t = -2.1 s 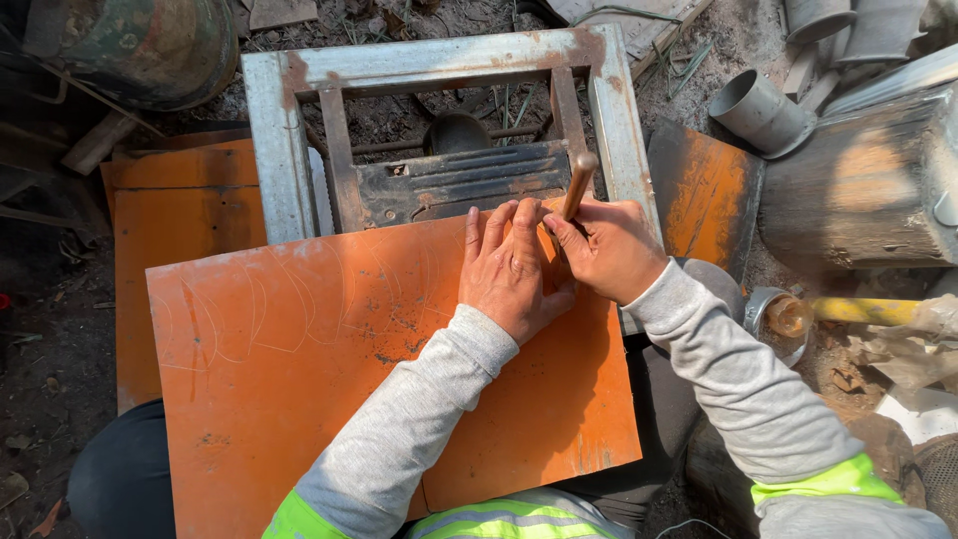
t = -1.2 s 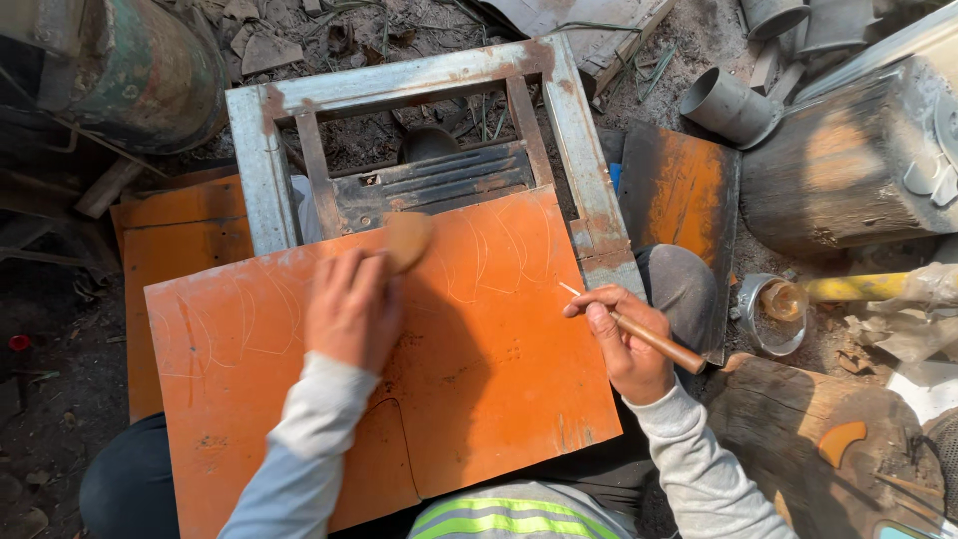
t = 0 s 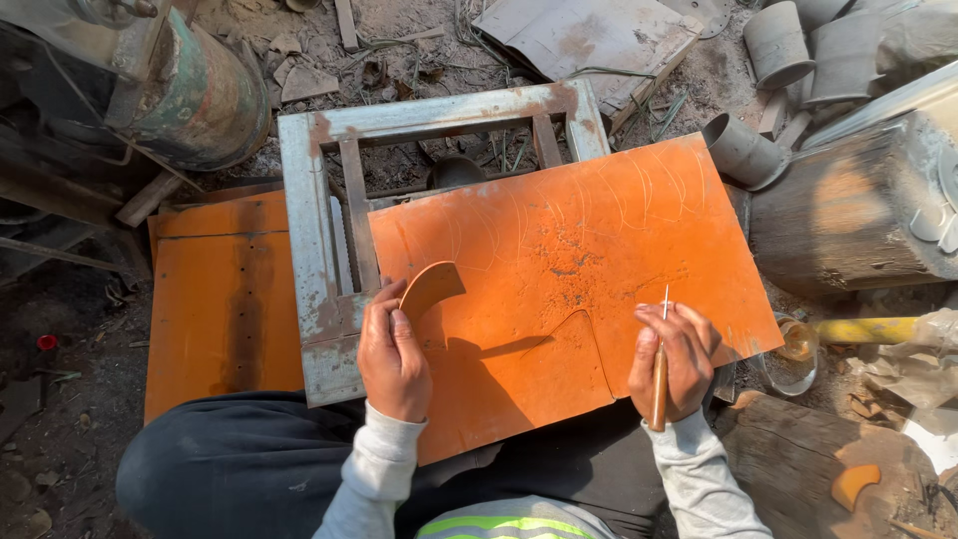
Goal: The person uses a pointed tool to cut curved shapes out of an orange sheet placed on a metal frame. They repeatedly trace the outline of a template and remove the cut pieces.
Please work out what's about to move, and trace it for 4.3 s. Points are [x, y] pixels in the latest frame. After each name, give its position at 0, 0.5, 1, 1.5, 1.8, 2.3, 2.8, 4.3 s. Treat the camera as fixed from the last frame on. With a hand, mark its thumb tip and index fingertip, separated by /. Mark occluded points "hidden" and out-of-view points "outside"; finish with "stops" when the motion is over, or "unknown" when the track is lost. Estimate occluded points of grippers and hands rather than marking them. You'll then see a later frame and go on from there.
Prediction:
large orange sheet with scribed curves: [572, 296] [559, 293] [559, 298] [560, 289] [558, 276] [579, 278] [584, 269] [584, 269]
small curved orange template: [428, 287] [450, 330] [446, 319] [406, 323] [415, 323] [426, 318] stops
wooden-handled pointed scribe: [660, 374] [521, 381] [467, 378] [433, 391] [455, 378] stops
left hand: [397, 309]/[404, 298] [439, 293]/[442, 283] [374, 314]/[372, 275] [386, 320]/[379, 309] [399, 337]/[394, 301] [400, 305]/[395, 302] [398, 301]/[399, 292] [402, 305]/[399, 306]
right hand: [649, 326]/[641, 313] [495, 339]/[495, 323] [447, 363]/[452, 331] [417, 373]/[414, 340] [436, 367]/[424, 335] [434, 373]/[426, 330] stops

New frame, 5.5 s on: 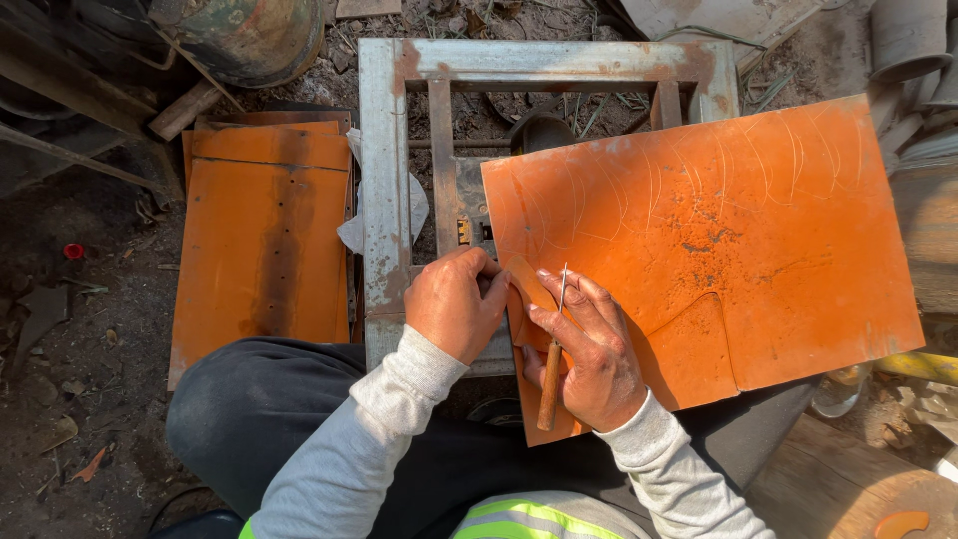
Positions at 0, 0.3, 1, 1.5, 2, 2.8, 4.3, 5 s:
small curved orange template: [534, 292] [533, 293] [534, 294] [533, 291] [533, 292] [542, 313] [536, 316] [532, 316]
wooden-handled pointed scribe: [552, 367] [550, 367] [550, 366] [550, 364] [550, 365] [613, 267] [605, 423] [614, 416]
left hand: [507, 277]/[493, 284] [507, 277]/[491, 284] [506, 278]/[492, 285] [506, 277]/[492, 284] [506, 277]/[490, 284] [527, 337]/[525, 306] [514, 333]/[512, 317] [508, 334]/[511, 312]
right hand: [534, 352]/[531, 311] [534, 352]/[531, 311] [533, 350]/[530, 312] [531, 350]/[530, 310] [531, 351]/[530, 310] [565, 256]/[557, 256] [565, 392]/[563, 383] [578, 383]/[574, 382]

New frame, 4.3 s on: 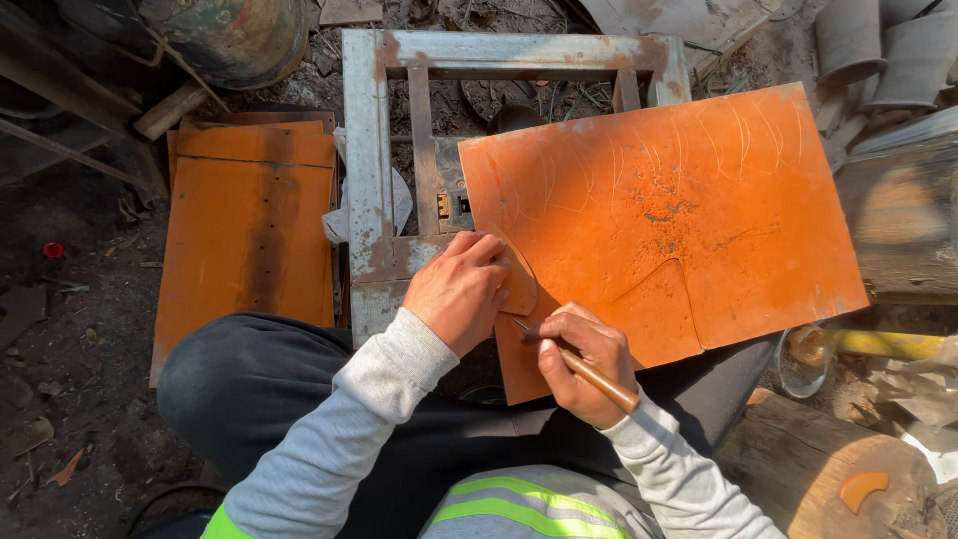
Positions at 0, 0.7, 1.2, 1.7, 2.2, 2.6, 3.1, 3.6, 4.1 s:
small curved orange template: [518, 279] [514, 278] [526, 266] hidden hidden hidden [518, 258] [517, 286] [494, 282]
wooden-handled pointed scribe: [584, 370] [592, 363] [529, 168] [472, 148] [473, 148] [477, 148] [518, 145] [595, 185] [530, 244]
left hand: [497, 295]/[495, 280] [491, 296]/[494, 275] [530, 301]/[513, 257] [528, 299]/[514, 257] [527, 297]/[511, 257] [525, 298]/[511, 258] [528, 288]/[510, 255] [505, 304]/[501, 261] [515, 315]/[482, 238]
right hand: [546, 343]/[544, 336] [558, 336]/[555, 334] [505, 206]/[505, 209] [465, 198]/[471, 197] [466, 197]/[473, 199] [467, 195]/[476, 199] [491, 189]/[497, 194] [550, 207]/[544, 214] [506, 280]/[511, 279]

